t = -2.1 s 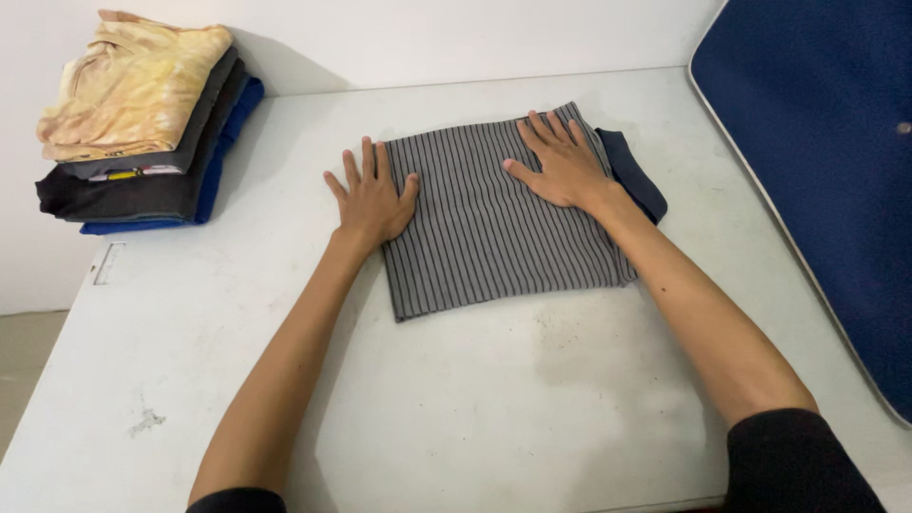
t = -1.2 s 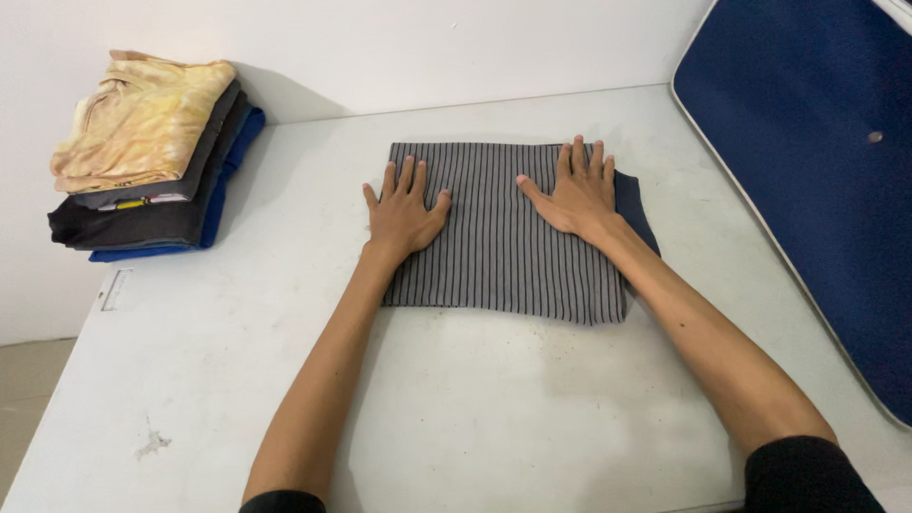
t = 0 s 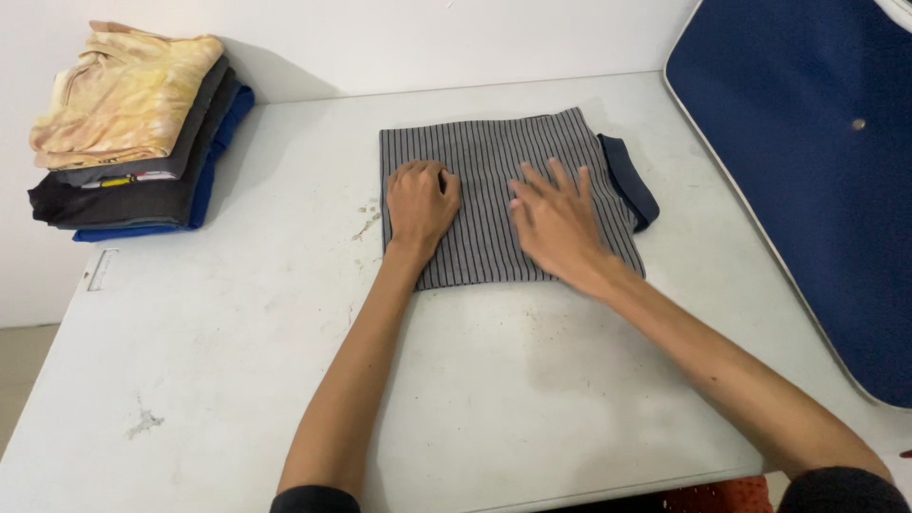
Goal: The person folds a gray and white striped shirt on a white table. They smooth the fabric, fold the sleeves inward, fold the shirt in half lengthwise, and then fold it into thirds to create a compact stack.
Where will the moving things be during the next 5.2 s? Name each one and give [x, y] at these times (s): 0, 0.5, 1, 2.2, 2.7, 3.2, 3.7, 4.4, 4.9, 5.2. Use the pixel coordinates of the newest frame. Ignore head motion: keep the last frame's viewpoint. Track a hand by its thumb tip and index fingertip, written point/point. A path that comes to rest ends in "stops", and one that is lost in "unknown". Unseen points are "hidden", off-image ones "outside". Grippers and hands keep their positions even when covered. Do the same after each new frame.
gray striped shirt with navy collar: [509, 200] [509, 200] [509, 200] [506, 205] [508, 203] [511, 205] [513, 206] [497, 193] [484, 190] [483, 187]
left hand: [444, 173]/[442, 172] [458, 192]/[449, 177] [470, 275]/[441, 215] [427, 162]/[412, 134] [445, 159]/[432, 126] [439, 161]/[410, 131] [476, 200]/[446, 159] [494, 232]/[492, 189] [401, 197]/[379, 184] [410, 225]/[381, 208]
right hand: [516, 209]/[517, 185] [513, 264]/[523, 202] [525, 259]/[533, 204] [513, 162]/[528, 132] [521, 141]/[531, 116] [530, 144]/[555, 112] [535, 157]/[523, 126] [573, 149]/[577, 138] [578, 204]/[600, 209] [580, 192]/[597, 203]

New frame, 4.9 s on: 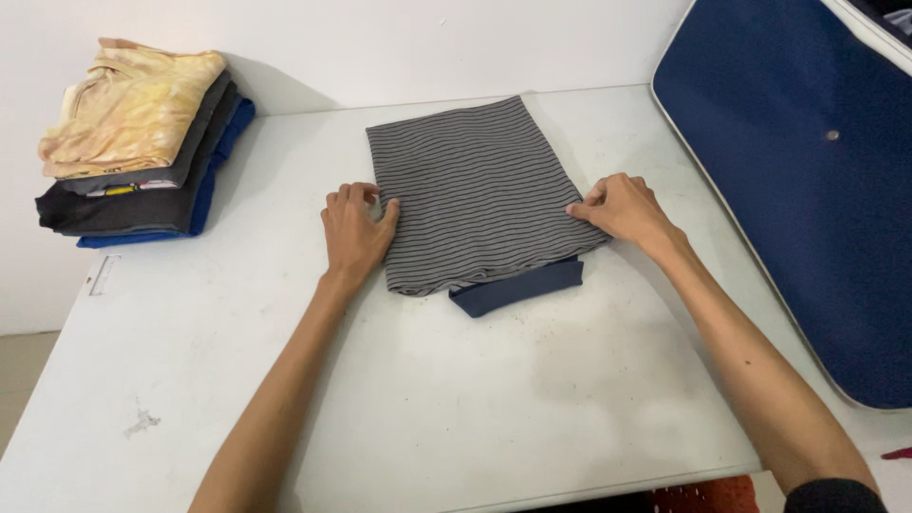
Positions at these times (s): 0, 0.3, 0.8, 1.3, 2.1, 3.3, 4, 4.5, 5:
left hand: [399, 206]/[378, 193] [406, 233]/[379, 217] [407, 252]/[374, 227] [411, 251]/[396, 219] [390, 235]/[392, 230] [410, 290]/[424, 270] [443, 316]/[445, 274] [449, 272]/[443, 260] [458, 282]/[444, 264]
right hand: [570, 213]/[591, 218] [572, 201]/[588, 212] [583, 199]/[576, 191] [584, 205]/[577, 192] [580, 243]/[589, 231] [570, 247]/[554, 242] [541, 304]/[536, 263] [539, 330]/[509, 255] [566, 281]/[545, 263]

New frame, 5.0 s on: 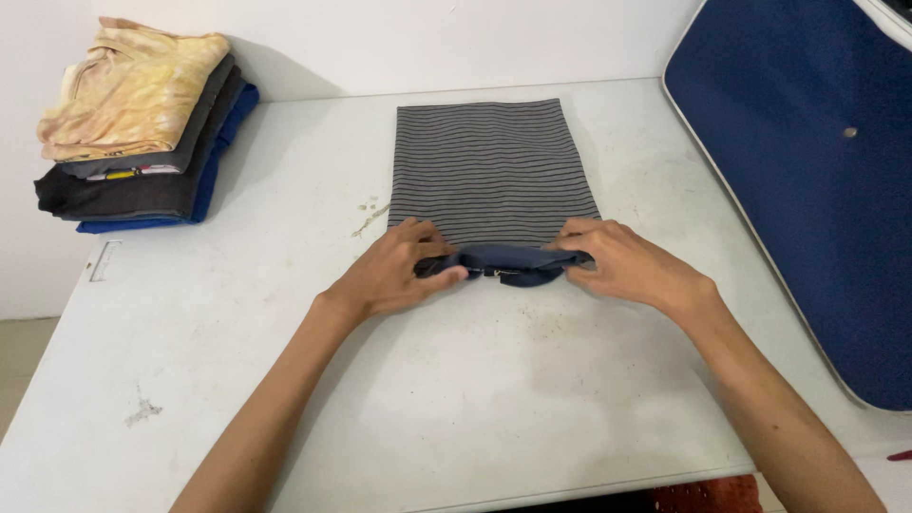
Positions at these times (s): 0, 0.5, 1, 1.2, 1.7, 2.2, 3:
left hand: [463, 275]/[448, 256] [465, 243]/[477, 218] [506, 250]/[519, 239] [511, 261]/[529, 243] [518, 252]/[503, 243] [541, 261]/[513, 233] [430, 287]/[424, 238]
right hand: [572, 276]/[551, 257] [561, 220]/[568, 193] [548, 212]/[548, 210] [553, 204]/[557, 192] [549, 203]/[553, 176] [556, 198]/[554, 176] [562, 284]/[556, 251]

